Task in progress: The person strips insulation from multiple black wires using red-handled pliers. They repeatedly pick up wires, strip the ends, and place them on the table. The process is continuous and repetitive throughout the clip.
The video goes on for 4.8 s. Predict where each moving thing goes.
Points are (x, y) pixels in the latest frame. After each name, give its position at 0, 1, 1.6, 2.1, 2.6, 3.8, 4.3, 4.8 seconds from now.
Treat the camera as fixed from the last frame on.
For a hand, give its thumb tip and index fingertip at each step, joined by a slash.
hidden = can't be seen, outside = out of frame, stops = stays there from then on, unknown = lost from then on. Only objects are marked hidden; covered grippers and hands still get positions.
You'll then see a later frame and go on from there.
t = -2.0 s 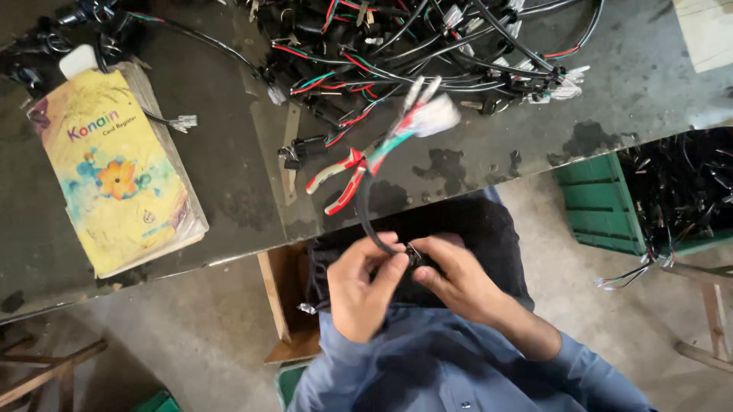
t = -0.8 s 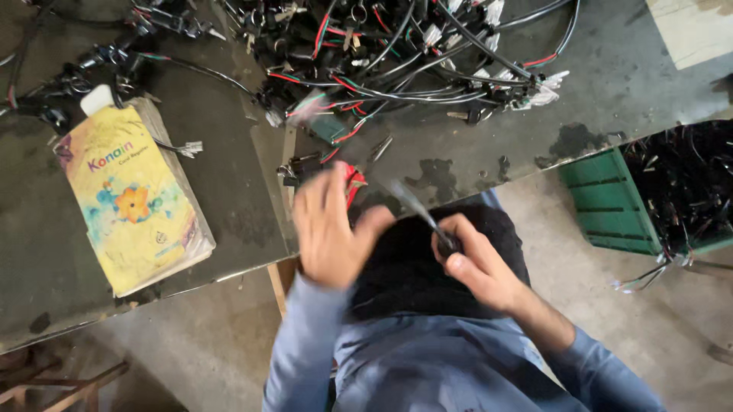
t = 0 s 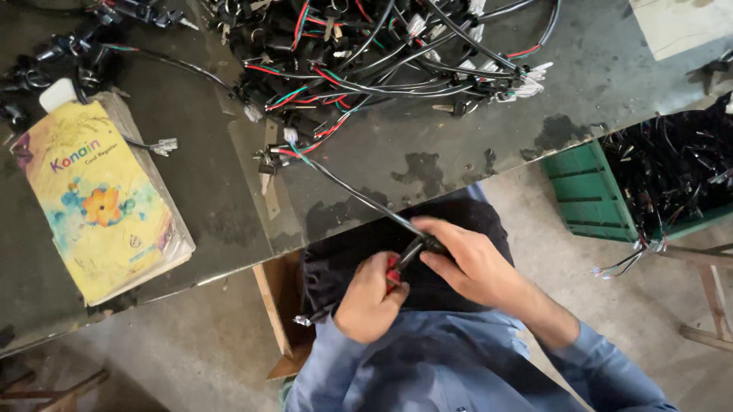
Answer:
red-handled pliers: (396, 267) (397, 264) (401, 264) (381, 196) (380, 128) stops
black wire with key switch: (364, 199) (356, 206) (354, 254) (713, 14) hidden hidden hidden hidden
black wire with key switch: hidden hidden hidden hidden (374, 56) (325, 205) (336, 199) (339, 200)
left hand: (409, 277)/(401, 255) (409, 267)/(396, 255) (412, 263)/(404, 247) (392, 211)/(375, 188) (357, 141)/(362, 135) (377, 243)/(374, 226) (389, 254)/(372, 229) (398, 248)/(397, 229)
right hand: (426, 258)/(421, 220) (424, 248)/(427, 217) (430, 287)/(434, 267) (609, 140)/(719, 97) (450, 227)/(458, 196) (406, 267)/(402, 247) (402, 261)/(398, 235) (406, 259)/(407, 238)

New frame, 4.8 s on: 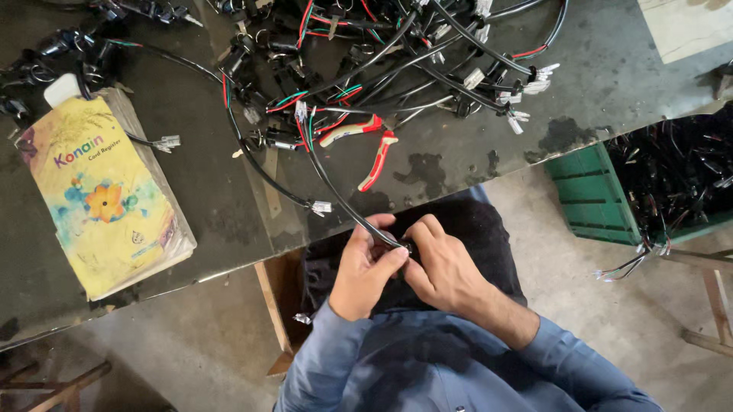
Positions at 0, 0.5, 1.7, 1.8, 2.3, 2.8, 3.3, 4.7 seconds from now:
red-handled pliers: (379, 135) (379, 135) (418, 255) (406, 271) (404, 270) (409, 269) (400, 236) (370, 138)
black wire with key switch: (344, 204) (352, 213) (367, 203) (375, 206) (368, 203) (350, 274) (666, 107) hidden
black wire with key switch: (243, 144) (243, 144) (243, 144) (243, 144) (243, 144) (243, 144) (243, 144) (431, 238)
left hand: (402, 253)/(401, 233) (408, 264)/(413, 248) (427, 274)/(418, 256) (416, 282)/(407, 264) (415, 279)/(402, 265) (421, 265)/(412, 253) (410, 244)/(395, 226) (403, 264)/(409, 270)
right hand: (409, 264)/(411, 243) (416, 266)/(415, 258) (433, 263)/(424, 225) (428, 258)/(422, 228) (431, 251)/(429, 224) (446, 308)/(445, 285) (557, 152)/(608, 119) (469, 193)/(446, 205)

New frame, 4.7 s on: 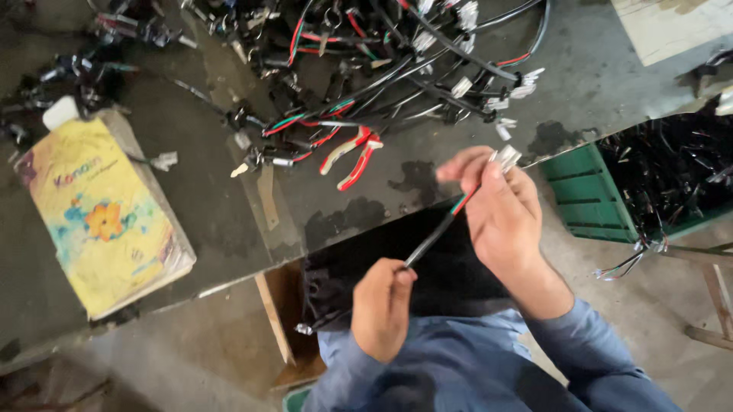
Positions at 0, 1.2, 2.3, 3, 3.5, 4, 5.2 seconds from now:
red-handled pliers: (364, 144) (364, 144) (383, 143) (400, 267) (396, 270) (398, 268) (369, 132)
black wire with key switch: (429, 243) (344, 212) (420, 148) (367, 201) (359, 200) (346, 273) hidden
left hand: (402, 267)/(407, 272) (391, 260)/(377, 234) (394, 163)/(366, 138) (411, 278)/(403, 262) (407, 276)/(393, 264) (407, 262)/(396, 252) (409, 265)/(415, 260)
right hand: (468, 196)/(445, 208) (403, 268)/(395, 244) (441, 225)/(444, 198) (425, 261)/(418, 223) (422, 253)/(419, 226) (442, 300)/(435, 277) (444, 212)/(444, 198)

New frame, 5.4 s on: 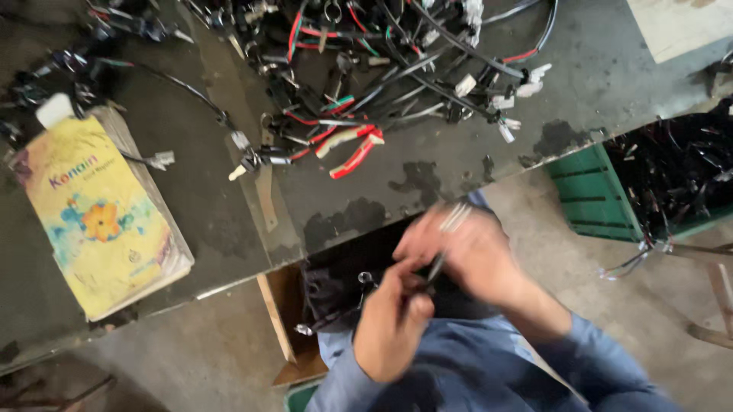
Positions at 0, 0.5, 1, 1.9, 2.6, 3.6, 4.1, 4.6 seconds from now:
red-handled pliers: (364, 138) (364, 138) (364, 138) (364, 138) (364, 138) (412, 259) (395, 267) (402, 268)
black wire with key switch: (433, 271) (358, 218) (338, 225) (321, 235) (323, 247) (357, 209) (354, 200) (358, 206)
left hand: (418, 286)/(419, 273) (370, 249)/(385, 255) (365, 247)/(368, 237) (395, 272)/(372, 241) (406, 276)/(411, 270) (426, 265)/(419, 246) (405, 276)/(393, 264) (416, 268)/(403, 256)
right hand: (435, 226)/(430, 246) (389, 291)/(391, 265) (400, 278)/(399, 257) (397, 284)/(390, 256) (414, 276)/(412, 277) (435, 271)/(421, 237) (417, 254)/(411, 235) (416, 258)/(418, 236)

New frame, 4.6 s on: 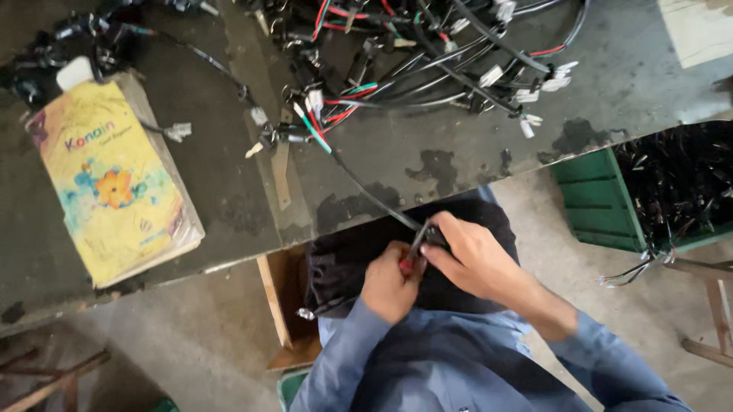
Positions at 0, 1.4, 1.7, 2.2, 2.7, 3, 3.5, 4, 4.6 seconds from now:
red-handled pliers: (409, 261) (394, 118) stops
black wire with key switch: hidden (312, 65) (427, 227) (363, 205) (366, 271) (426, 258) (312, 225) (349, 216) (341, 223)
left hand: (422, 262)/(409, 249) (324, 140)/(336, 134) (418, 256)/(419, 241) (361, 227)/(385, 243) (366, 284)/(388, 287) (413, 268)/(415, 271) (315, 238)/(349, 247) (391, 254)/(379, 237) (392, 264)/(375, 238)
right hand: (424, 251)/(428, 229) (478, 130)/(520, 77) (430, 224)/(419, 229) (392, 296)/(384, 262) (401, 244)/(382, 245) (500, 268)/(422, 233) (395, 277)/(396, 250) (399, 268)/(399, 241) (396, 276)/(397, 247)

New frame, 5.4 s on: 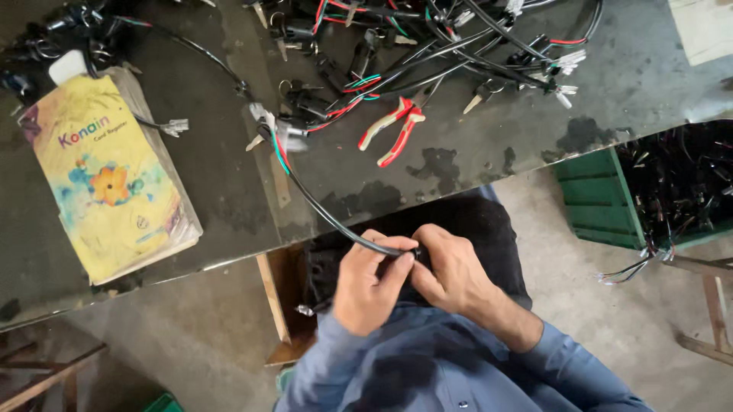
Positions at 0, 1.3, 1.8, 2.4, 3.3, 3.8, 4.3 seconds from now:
red-handled pliers: (404, 116) (422, 250) (406, 263) (408, 263) (375, 170) (375, 153) (375, 153)
black wire with key switch: (334, 222) (382, 199) (374, 191) (368, 208) hidden hidden hidden
black wire with key switch: hidden hidden hidden hidden (505, 22) (428, 226) (460, 247)
left hand: (407, 258)/(410, 241) (431, 257)/(426, 242) (408, 267)/(401, 256) (426, 263)/(415, 250) (385, 195)/(365, 157) (403, 245)/(404, 219) (427, 273)/(432, 272)
right hand: (413, 264)/(418, 247) (442, 268)/(428, 235) (430, 251)/(426, 232) (426, 264)/(433, 246) (527, 50)/(558, 14) (498, 257)/(484, 214) (504, 221)/(474, 226)

